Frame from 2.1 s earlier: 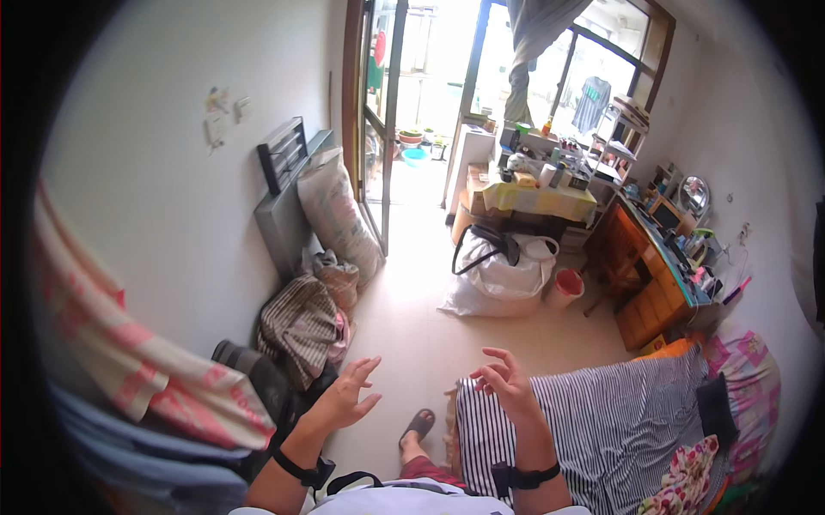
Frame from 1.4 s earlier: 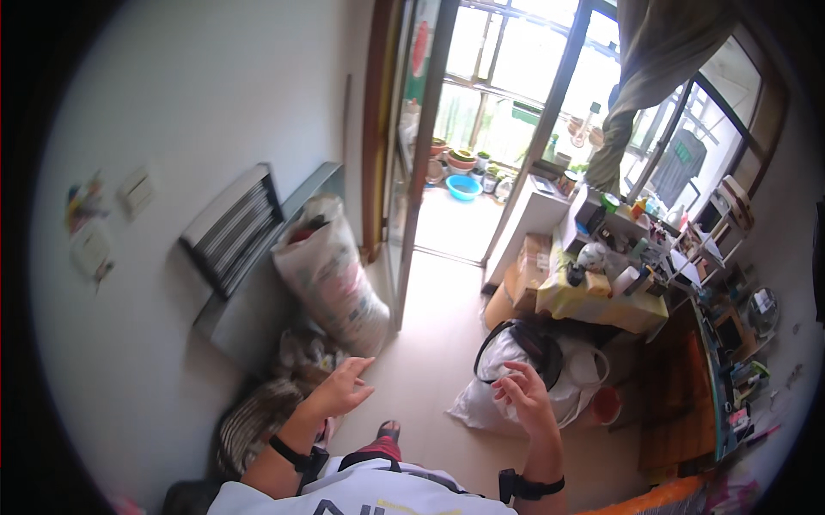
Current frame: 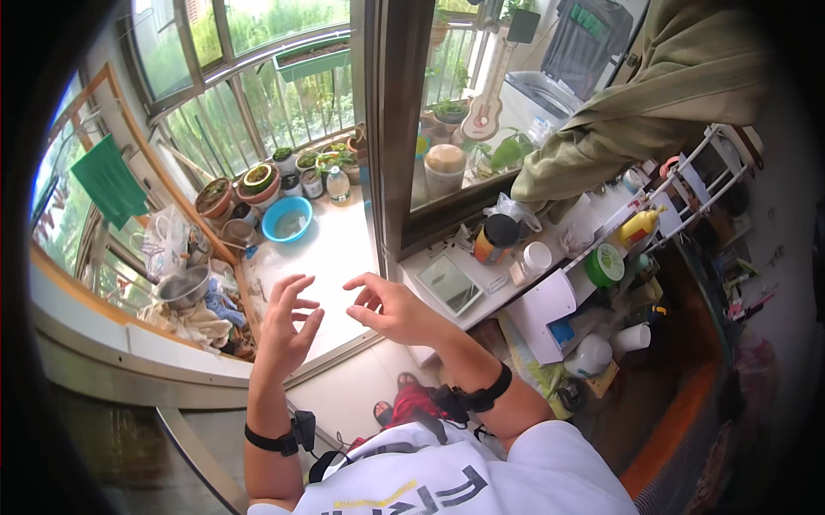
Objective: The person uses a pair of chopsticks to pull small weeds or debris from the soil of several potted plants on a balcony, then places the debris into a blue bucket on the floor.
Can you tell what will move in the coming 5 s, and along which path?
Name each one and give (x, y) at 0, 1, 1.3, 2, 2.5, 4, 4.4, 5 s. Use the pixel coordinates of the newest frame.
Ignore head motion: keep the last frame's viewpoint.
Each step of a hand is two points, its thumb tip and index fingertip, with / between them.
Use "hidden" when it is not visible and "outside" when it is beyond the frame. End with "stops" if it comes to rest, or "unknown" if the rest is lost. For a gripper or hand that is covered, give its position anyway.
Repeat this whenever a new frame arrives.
yellow jar with black lid: (495, 238) (484, 215) (473, 213) (453, 190) stops
left hand: (320, 312)/(313, 279) (327, 228)/(333, 219) (326, 229)/(332, 220) (324, 229)/(330, 221) (319, 234)/(324, 226) (334, 237)/(339, 230) (332, 239)/(337, 232) (341, 243)/(346, 236)
right hand: (350, 311)/(348, 289) (488, 255)/(509, 226) (485, 268)/(502, 236) (488, 247)/(486, 247) (497, 250)/(486, 243) (474, 225)/(474, 226) (478, 208)/(477, 206) (466, 242)/(464, 237)

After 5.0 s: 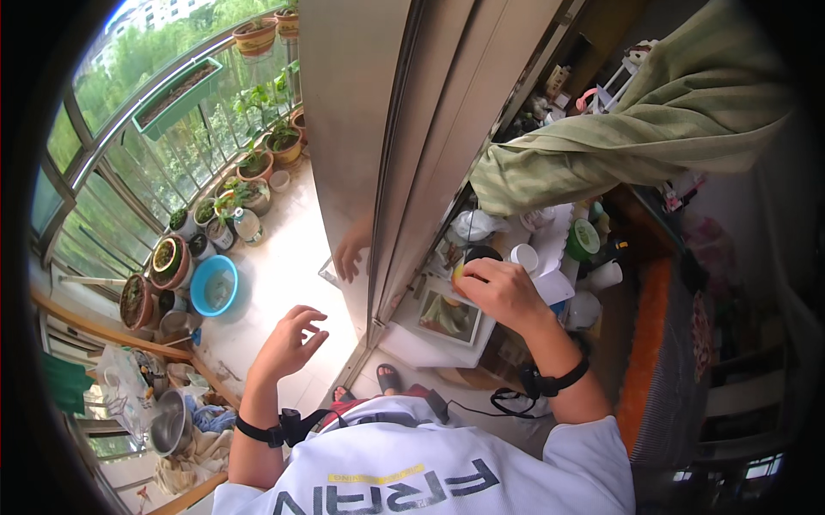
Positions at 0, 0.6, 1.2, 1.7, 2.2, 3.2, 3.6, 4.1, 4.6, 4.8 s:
right hand: (471, 288)/(470, 287) (436, 271)/(438, 269) (442, 254)/(443, 255) (446, 256)/(446, 255) (440, 261)/(440, 262) (422, 281)/(425, 282) (420, 289)/(424, 290) (414, 297)/(419, 297) (421, 305)/(420, 302) (423, 326)/(414, 322)

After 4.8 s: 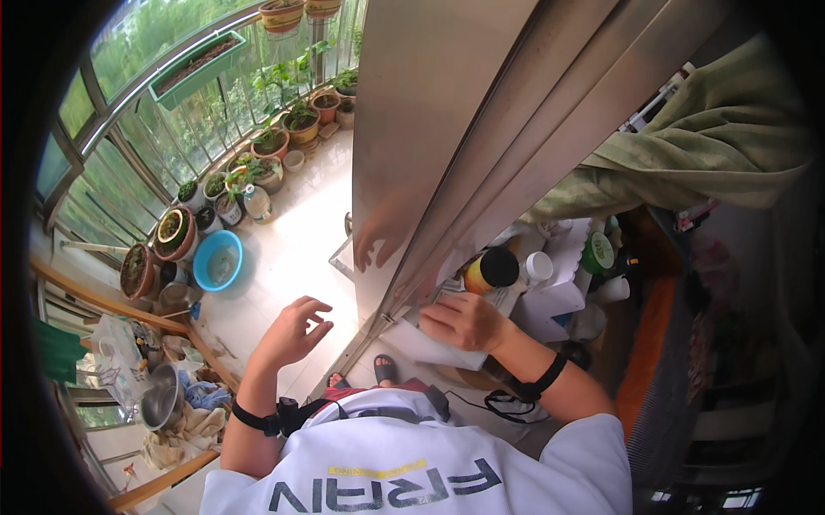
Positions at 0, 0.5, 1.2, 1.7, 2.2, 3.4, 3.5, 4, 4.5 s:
long thin dark stick: (410, 322) (430, 354) outside (602, 308) (612, 357) (552, 391) (552, 390) (521, 337) (311, 346)
left hand: (331, 325)/(330, 313) (350, 317)/(358, 305) (375, 316)/(389, 307) (368, 331)/(376, 306) (398, 357)/(409, 315) (358, 443)/(364, 430) (354, 437)/(359, 423) (317, 318)/(322, 316) (242, 303)/(243, 308)
right hand: (434, 326)/(426, 321) (366, 391)/(360, 387) (540, 514)/(610, 513) unknown

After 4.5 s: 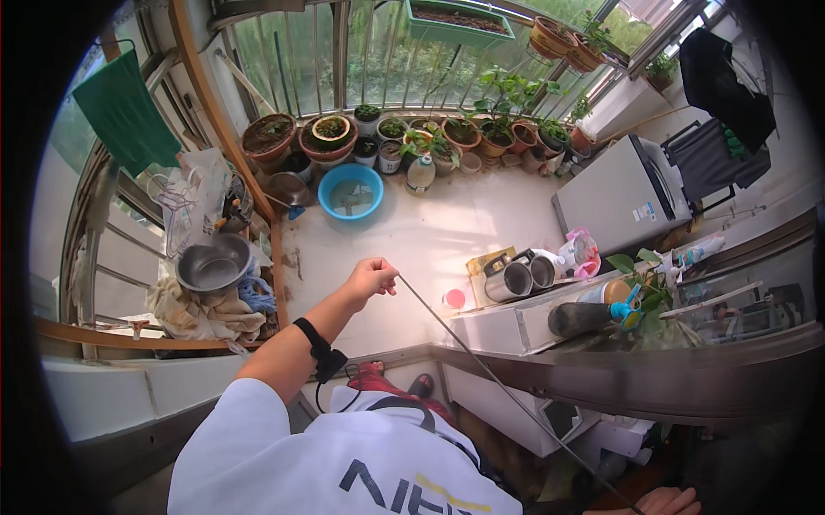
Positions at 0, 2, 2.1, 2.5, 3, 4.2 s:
long thin dark stick: (505, 390) (281, 113) (281, 114) (298, 91) (296, 92) (275, 91)
left hand: (396, 271)/(393, 276) (259, 156)/(259, 161) (258, 156)/(258, 161) (243, 160)/(244, 164) (257, 145)/(256, 150) (247, 139)/(245, 146)
right hand: outside (305, 80)/(305, 78) (303, 83)/(304, 81) (304, 92)/(302, 91) (302, 90)/(298, 89) (282, 87)/(280, 88)

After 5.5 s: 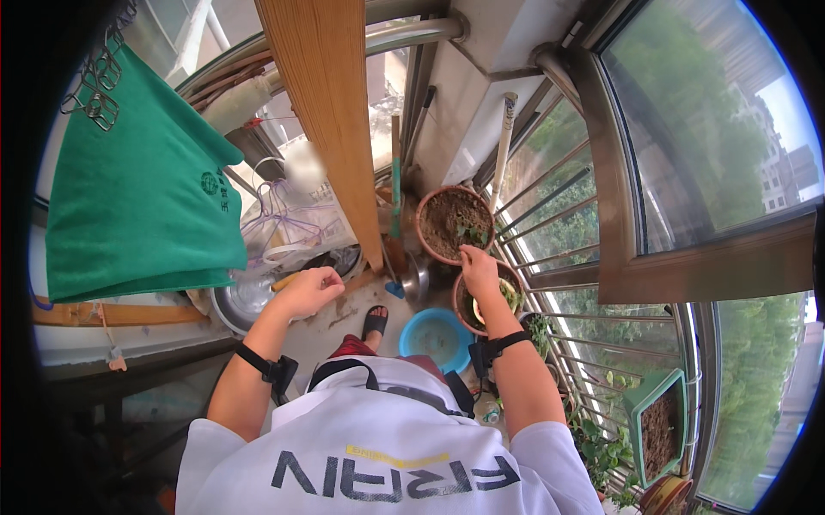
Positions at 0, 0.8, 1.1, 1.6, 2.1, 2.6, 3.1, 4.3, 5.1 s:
long thin dark stick: (459, 246) (454, 244) (462, 248) (471, 246) (466, 229) (467, 222) (472, 215) (469, 217) (465, 214)
left hand: (342, 289)/(338, 287) (338, 290)/(333, 289) (334, 290)/(330, 290) (340, 288)/(335, 286) (335, 290)/(330, 290) (330, 285)/(326, 286) (324, 282)/(321, 283) (339, 283)/(334, 282) (343, 284)/(337, 284)
right hand: (463, 251)/(463, 247) (457, 250)/(457, 244) (467, 252)/(467, 249) (475, 251)/(475, 246) (469, 233)/(468, 231) (472, 224)/(471, 224) (477, 217)/(476, 215) (473, 217)/(472, 217) (468, 215)/(468, 214)

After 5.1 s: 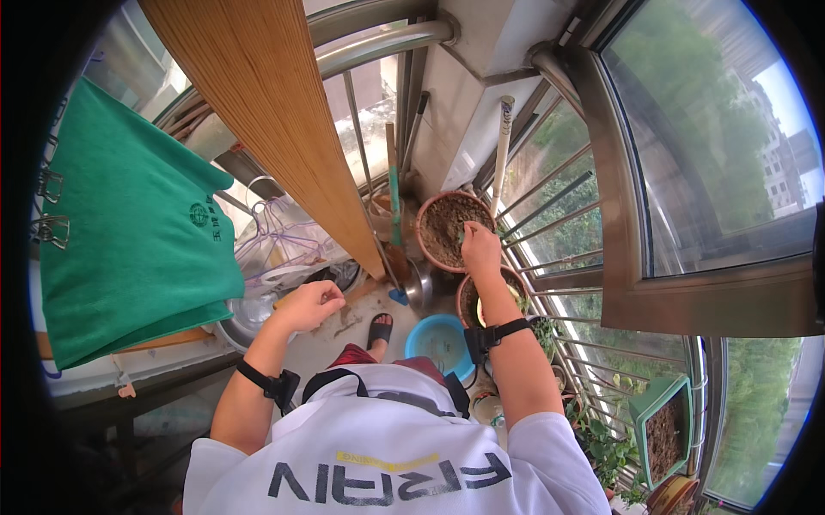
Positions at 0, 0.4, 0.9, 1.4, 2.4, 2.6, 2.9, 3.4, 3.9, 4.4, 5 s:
long thin dark stick: (464, 225) (471, 226) (493, 229) (501, 237) (482, 223) (503, 228) (500, 234) (509, 240) (507, 240) (505, 261) (482, 248)
right hand: (468, 226)/(467, 225) (472, 231)/(471, 230) (500, 232)/(500, 230) (511, 234)/(511, 232) (489, 220)/(489, 218) (518, 219)/(518, 219) (512, 228)/(512, 229) (524, 237)/(524, 238) (521, 238)/(521, 237) (520, 264)/(519, 262) (489, 253)/(489, 250)

